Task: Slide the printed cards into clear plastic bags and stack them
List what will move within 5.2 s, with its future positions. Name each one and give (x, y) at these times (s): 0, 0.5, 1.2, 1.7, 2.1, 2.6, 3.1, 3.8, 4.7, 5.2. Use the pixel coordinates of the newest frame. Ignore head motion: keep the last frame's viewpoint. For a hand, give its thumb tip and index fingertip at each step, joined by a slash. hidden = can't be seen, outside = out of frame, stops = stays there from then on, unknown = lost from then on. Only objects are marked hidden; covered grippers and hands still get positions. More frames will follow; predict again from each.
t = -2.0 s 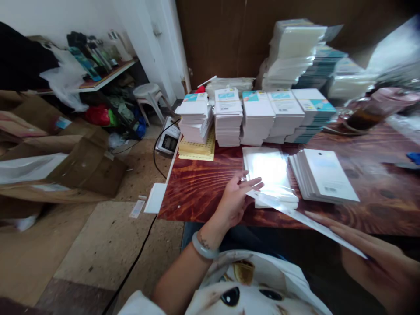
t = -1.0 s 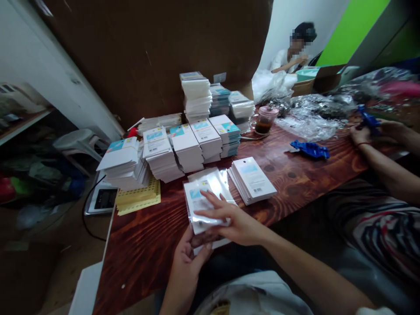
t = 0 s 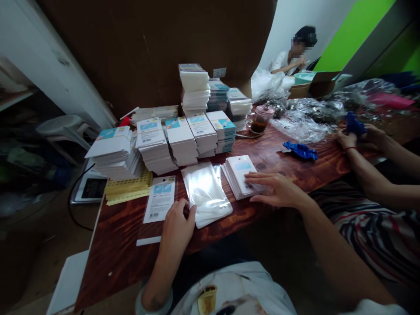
white and blue printed card: (245, 174) (245, 174) (245, 174) (245, 174) (245, 174) (244, 175) (245, 175) (214, 220) (161, 200) (161, 200)
clear plastic bag: (206, 192) (206, 191) (204, 191) (204, 192) (204, 192) (204, 192) (204, 192) (202, 192) (160, 209) (160, 209)
white and blue printed card: hidden hidden hidden hidden hidden hidden hidden (243, 178) (243, 178) (240, 211)
clear plastic bag: hidden hidden hidden hidden hidden hidden hidden hidden (198, 182) (202, 192)
left hand: (194, 205)/(192, 212) (200, 205)/(189, 202) (200, 213)/(183, 196) (200, 212)/(195, 201) (200, 212)/(195, 201) (199, 213)/(194, 200) (200, 214)/(194, 202) (202, 215)/(199, 200) (203, 208)/(204, 206) (203, 214)/(182, 195)
right hand: (253, 197)/(245, 180) (251, 191)/(243, 180) (245, 194)/(243, 183) (246, 194)/(242, 185) (245, 192)/(242, 184) (246, 196)/(240, 190) (251, 198)/(242, 183) (241, 250)/(220, 240) (180, 205)/(179, 193) (260, 211)/(241, 206)

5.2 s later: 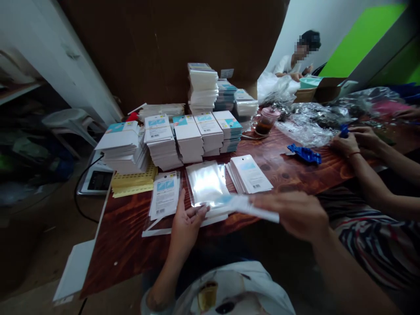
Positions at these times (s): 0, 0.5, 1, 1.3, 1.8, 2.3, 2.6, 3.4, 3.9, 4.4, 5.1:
white and blue printed card: (246, 207) (220, 220) (197, 181) (168, 194) (168, 194) (168, 194) (168, 194) hidden hidden hidden hidden
clear plastic bag: (207, 188) (207, 187) (198, 189) (170, 201) (170, 201) (170, 201) (170, 201) hidden hidden hidden hidden
white and blue printed card: (252, 173) (252, 173) (252, 173) (252, 173) (252, 172) (223, 223) (216, 219) (169, 196) stops
clear plastic bag: hidden hidden hidden (208, 178) (210, 188) (210, 189) (209, 188) (169, 205) stops
white and blue printed card: hidden hidden hidden hidden hidden (253, 175) (253, 175) (253, 175) (256, 168) (217, 220) (204, 202)
clear plastic bag: hidden hidden hidden hidden hidden hidden hidden (211, 190) (211, 190) (208, 187) (204, 203)
left hand: (208, 209)/(186, 191) (208, 210)/(201, 194) (210, 212)/(203, 199) (205, 206)/(200, 199) (206, 210)/(198, 197) (210, 209)/(198, 192) (203, 209)/(191, 192) (167, 218)/(153, 204) (198, 202)/(194, 211) (198, 207)/(187, 190) (216, 235)/(209, 210)
right hand: (266, 208)/(247, 202) (247, 248)/(222, 232) (206, 194)/(190, 186) (198, 206)/(189, 188) (260, 191)/(250, 179) (257, 257)/(233, 243) (246, 249)/(222, 233) (259, 194)/(252, 177) (266, 187)/(254, 179) (248, 252)/(227, 242) (223, 227)/(207, 228)

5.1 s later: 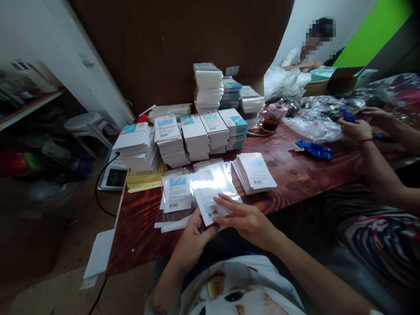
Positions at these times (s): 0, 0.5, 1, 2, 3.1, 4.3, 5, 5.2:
white and blue printed card: (211, 196) (179, 193) (179, 193) (179, 193) (179, 193) hidden hidden hidden
clear plastic bag: (211, 198) (177, 200) (178, 200) (178, 200) (178, 200) hidden hidden hidden
white and blue printed card: (258, 171) (258, 171) (256, 162) (256, 167) (228, 214) (178, 191) (176, 194) (176, 194)
clear plastic bag: hidden (218, 186) (218, 186) (214, 189) (213, 184) (178, 199) stops
white and blue printed card: hidden hidden hidden hidden (256, 175) (256, 175) (230, 214) (225, 195)
left hand: (222, 226)/(216, 203) (171, 214)/(158, 206) (213, 198)/(204, 200) (211, 203)/(204, 191) (215, 205)/(208, 195) (218, 211)/(214, 202) (219, 205)/(215, 194) (228, 211)/(222, 196)
right hand: (229, 219)/(214, 220) (253, 189)/(252, 170) (263, 181)/(256, 171) (266, 184)/(256, 176) (267, 245)/(243, 236) (191, 198)/(184, 190) (260, 249)/(236, 235) (242, 219)/(220, 210)

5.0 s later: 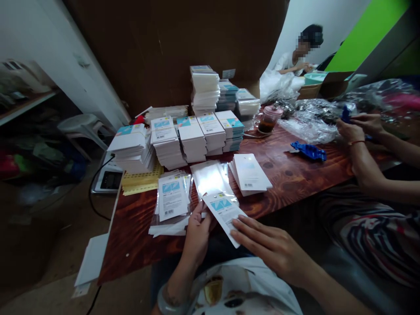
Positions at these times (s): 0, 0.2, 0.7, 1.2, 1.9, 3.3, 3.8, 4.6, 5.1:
white and blue printed card: (226, 216) (222, 197) (196, 180) (178, 188) stops
clear plastic bag: (212, 186) (214, 187) (197, 190) (178, 195) stops
white and blue printed card: (250, 172) (250, 172) (250, 172) (250, 170) (250, 168) (215, 227) (218, 207) (208, 179) (200, 173)
clear plastic bag: hidden hidden (219, 187) (219, 187) (214, 185) (211, 186) (211, 186) (208, 187) (202, 179)
left hand: (216, 207)/(212, 196) (224, 213)/(218, 198) (196, 216)/(188, 201) (210, 205)/(202, 199) (202, 195)/(193, 193) (213, 204)/(211, 196) (213, 203)/(212, 195) (186, 195)/(201, 191) (212, 208)/(203, 193)
right hand: (257, 251)/(232, 237) (239, 221)/(217, 212) (227, 205)/(225, 175) (255, 189)/(248, 177) (243, 187)/(246, 175) (254, 241)/(227, 230) (242, 235)/(216, 219) (219, 189)/(206, 185) (229, 187)/(221, 180)

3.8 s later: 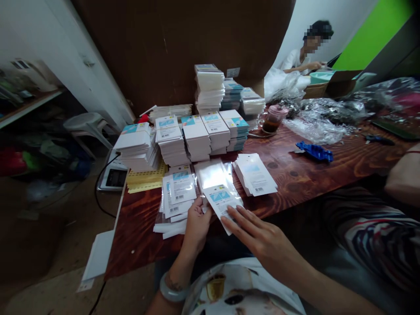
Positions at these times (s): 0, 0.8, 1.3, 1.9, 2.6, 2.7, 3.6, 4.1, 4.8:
white and blue printed card: (223, 206) (212, 178) (205, 172) (172, 194) (172, 194) (172, 194) (172, 194) (172, 194) hidden
clear plastic bag: (215, 185) (213, 186) (207, 177) (173, 202) (173, 202) (173, 202) (173, 202) (173, 202) hidden
white and blue printed card: (257, 174) (257, 174) (257, 174) (257, 174) (223, 214) (226, 218) (229, 216) (218, 190) (183, 191)
clear plastic bag: hidden hidden (213, 194) (218, 187) (217, 184) (217, 184) (217, 183) (217, 187) (184, 198)
left hand: (218, 202)/(216, 193) (191, 193)/(205, 190) (217, 207)/(207, 192) (221, 203)/(209, 191) (221, 209)/(209, 190) (221, 209)/(210, 189) (220, 206)/(214, 192) (225, 209)/(221, 198) (221, 199)/(219, 199)
right hand: (247, 234)/(221, 218) (224, 188)/(211, 183) (234, 186)/(227, 178) (252, 200)/(241, 174) (254, 245)/(231, 231) (256, 243)/(232, 227) (255, 244)/(230, 229) (236, 215)/(215, 203) (198, 190)/(192, 180)

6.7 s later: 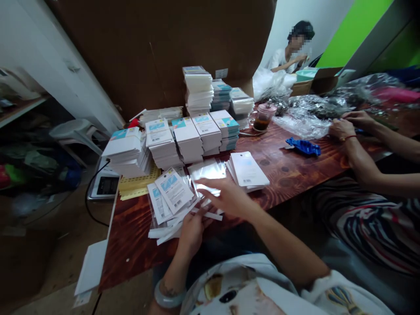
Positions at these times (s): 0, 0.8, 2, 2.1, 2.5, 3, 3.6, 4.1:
white and blue printed card: (249, 169) (245, 168) (246, 168) (246, 167) (250, 172) (210, 196) (173, 191) (154, 200)
clear plastic bag: (213, 178) (212, 186) (212, 187) (212, 186) (210, 185) (208, 190) (175, 200) (156, 207)
right hand: (203, 196)/(195, 185) (246, 185)/(243, 173) (242, 182)/(245, 179) (242, 180)/(245, 179) (266, 195)/(253, 182) (228, 217)/(209, 207) (217, 193)/(212, 178) (253, 187)/(247, 176)

